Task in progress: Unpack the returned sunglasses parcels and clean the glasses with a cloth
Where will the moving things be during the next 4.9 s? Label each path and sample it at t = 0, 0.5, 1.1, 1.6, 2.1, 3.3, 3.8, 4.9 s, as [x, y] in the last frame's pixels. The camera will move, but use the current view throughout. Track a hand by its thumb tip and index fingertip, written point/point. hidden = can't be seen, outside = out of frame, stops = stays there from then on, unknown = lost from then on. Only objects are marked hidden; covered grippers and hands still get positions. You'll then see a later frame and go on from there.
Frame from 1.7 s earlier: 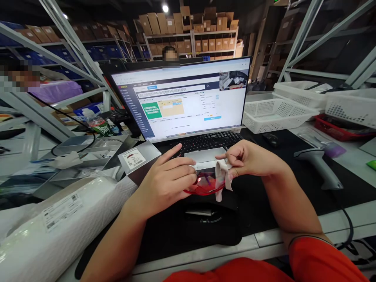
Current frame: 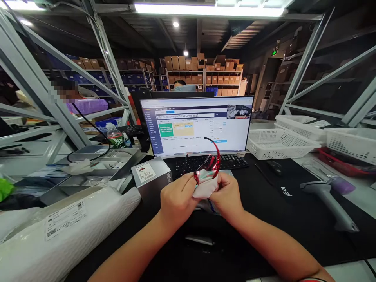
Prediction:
red sunglasses: [206, 175] [212, 173] [218, 183] [216, 197] [216, 213] [214, 209] [216, 169] [206, 176]
pale cleaning cloth: [206, 186] [215, 182] [225, 171] [248, 169] [237, 206] [232, 203] [227, 173] [210, 192]
left hand: [203, 186]/[199, 181] [210, 192]/[204, 186] [214, 194]/[210, 187] [208, 202]/[207, 194] [210, 221]/[206, 214] [205, 204]/[205, 202] [198, 177]/[190, 160] [212, 196]/[206, 170]
right hand: [204, 193]/[216, 192] [205, 184]/[217, 177] [227, 156]/[228, 160] [241, 174]/[241, 172] [238, 206]/[250, 199] [229, 209]/[249, 201] [225, 180]/[231, 187] [209, 195]/[225, 203]

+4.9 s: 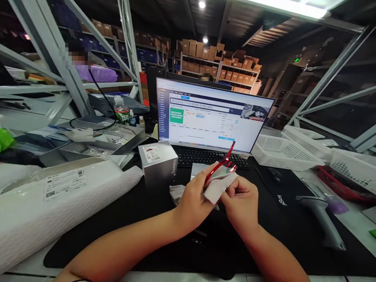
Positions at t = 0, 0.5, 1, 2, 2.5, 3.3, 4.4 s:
red sunglasses: [217, 170] [214, 165] [219, 173] [215, 185] [215, 192] [214, 192] [230, 174]
pale cleaning cloth: [220, 186] [215, 180] [233, 167] [238, 173] [228, 196] [216, 197] [225, 185]
left hand: [219, 191]/[218, 164] [213, 182]/[214, 157] [208, 181]/[220, 159] [204, 182]/[216, 170] [207, 187]/[216, 172] [212, 190]/[215, 183] [220, 191]/[225, 177]
right hand: [218, 190]/[234, 200] [215, 184]/[229, 192] [234, 158]/[237, 162] [238, 179]/[239, 176] [222, 193]/[233, 190] [219, 199]/[233, 202] [222, 184]/[240, 199]

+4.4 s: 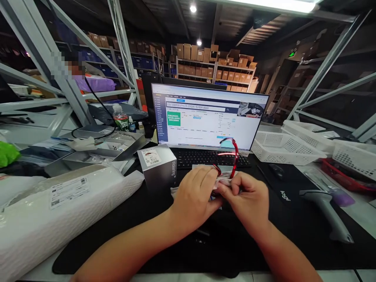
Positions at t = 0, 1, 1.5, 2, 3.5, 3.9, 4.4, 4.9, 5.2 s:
red sunglasses: [226, 172] [224, 177] [214, 167] [234, 179] [283, 143] [279, 149] [277, 154] [274, 158] [278, 159]
pale cleaning cloth: [223, 183] [236, 168] [204, 181] [243, 163] [258, 178] stops
white pouch with blue drawstring: [175, 193] [175, 193] [175, 193] [175, 193] [175, 193] [175, 193] [175, 193] [213, 203] [197, 191]
left hand: [218, 189]/[221, 175] [214, 190]/[226, 173] [204, 182]/[210, 162] [212, 191]/[227, 181] [203, 200]/[204, 200] [197, 199]/[190, 210] [210, 192]/[210, 188] [206, 196]/[211, 201] [188, 195]/[198, 200]
right hand: [218, 183]/[237, 196] [232, 164]/[250, 167] [207, 181]/[222, 189] [247, 149]/[255, 160] [292, 176]/[292, 173] [286, 178]/[289, 177] unknown

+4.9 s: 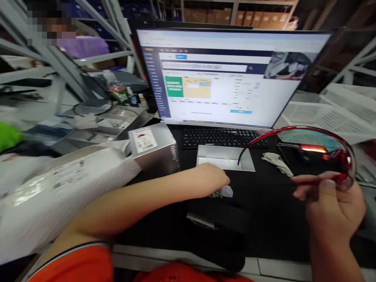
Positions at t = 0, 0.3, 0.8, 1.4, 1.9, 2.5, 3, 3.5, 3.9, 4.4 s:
red sunglasses: [320, 146] [326, 147] [325, 151] [329, 149] [363, 137] outside [331, 143] [267, 186] [256, 191] [270, 186]
white pouch with blue drawstring: [221, 191] [202, 181] [191, 205] stops
small white protective sleeve: hidden hidden hidden hidden [234, 155] [231, 173] [222, 164] [231, 169] [236, 181] [278, 192]
left hand: [213, 184]/[219, 189] [188, 190]/[202, 195] [211, 165]/[217, 168] [228, 163]/[227, 163] [232, 157]/[234, 156] [234, 170]/[231, 173] [228, 163]/[224, 170] [220, 164]/[223, 166] [238, 192]/[239, 182] [209, 175]/[206, 163]
right hand: [320, 177]/[322, 180] [326, 177]/[326, 180] [328, 179]/[325, 183] [338, 176]/[328, 179] [348, 178]/[337, 180] [344, 194]/[336, 195] [312, 187]/[307, 188] [298, 196]/[288, 187] [284, 199]/[274, 196] [295, 200]/[289, 195]

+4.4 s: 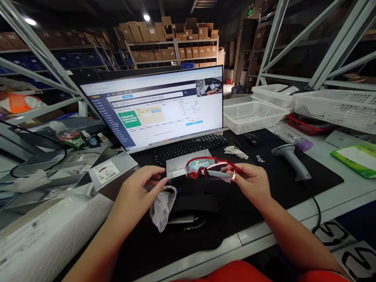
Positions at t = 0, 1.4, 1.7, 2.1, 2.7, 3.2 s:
red sunglasses: [210, 169] [185, 204] [175, 234] [165, 217] [162, 235] [172, 210]
white pouch with blue drawstring: [163, 207] [153, 220] [141, 226] [136, 225] [157, 223] [155, 209]
small white protective sleeve: [216, 172] [188, 213] [172, 226] [166, 219] [159, 223] [172, 212]
left hand: [168, 180]/[166, 172] [152, 227]/[157, 234] [136, 234]/[142, 239] [133, 247]/[141, 251] [161, 207]/[159, 214] [152, 231]/[146, 237]
right hand: [226, 172]/[223, 170] [200, 214]/[194, 214] [196, 230]/[183, 232] [186, 213]/[171, 215] [181, 228]/[161, 228] [182, 203]/[174, 204]

